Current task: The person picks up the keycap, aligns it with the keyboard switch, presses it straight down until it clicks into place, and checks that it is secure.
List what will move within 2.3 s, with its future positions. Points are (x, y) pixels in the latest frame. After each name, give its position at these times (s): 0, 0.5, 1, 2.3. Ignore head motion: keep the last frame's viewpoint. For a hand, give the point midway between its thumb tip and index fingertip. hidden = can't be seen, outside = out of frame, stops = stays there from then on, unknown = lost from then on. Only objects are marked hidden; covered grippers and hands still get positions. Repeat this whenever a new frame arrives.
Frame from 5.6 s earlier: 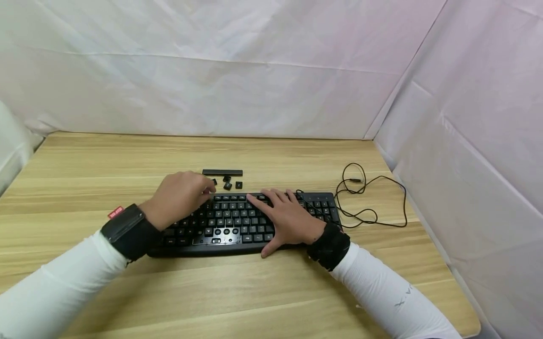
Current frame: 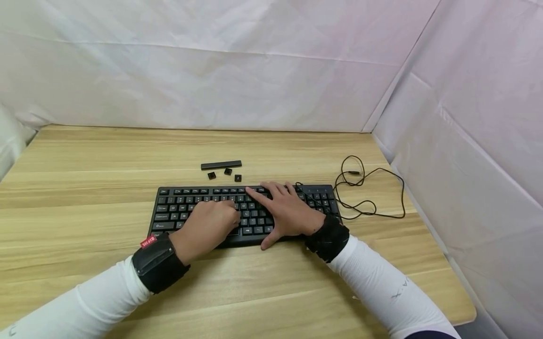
left hand: (234, 225) (235, 225) (225, 186) (239, 176)

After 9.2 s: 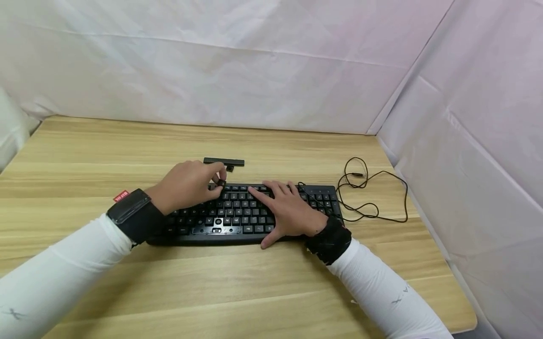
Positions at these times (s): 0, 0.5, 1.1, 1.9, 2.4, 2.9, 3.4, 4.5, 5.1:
small black keycap: (221, 183) (214, 199) (212, 201) (210, 201) (213, 204) (214, 205) (203, 203) (198, 220) hidden
left hand: (219, 186) (217, 205) (216, 207) (216, 205) (216, 210) (217, 210) (207, 204) (194, 222) (194, 224)

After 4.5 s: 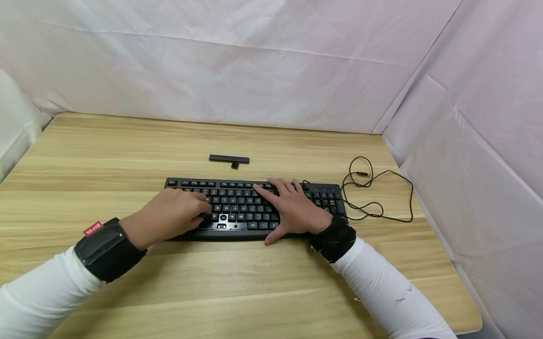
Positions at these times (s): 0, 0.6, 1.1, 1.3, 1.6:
left hand: (202, 219) (202, 221) (204, 222) (208, 209) (221, 182)

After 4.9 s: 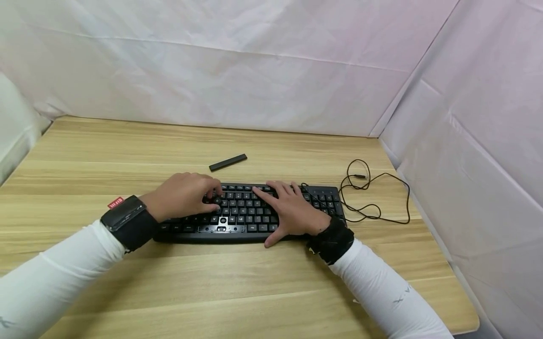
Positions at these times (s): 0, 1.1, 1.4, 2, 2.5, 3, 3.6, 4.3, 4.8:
small black keycap: (216, 200) (216, 199) (215, 199) (220, 214) (220, 217) (220, 217) (220, 217) hidden hidden
left hand: (217, 203) (220, 204) (218, 205) (219, 217) (221, 223) stops

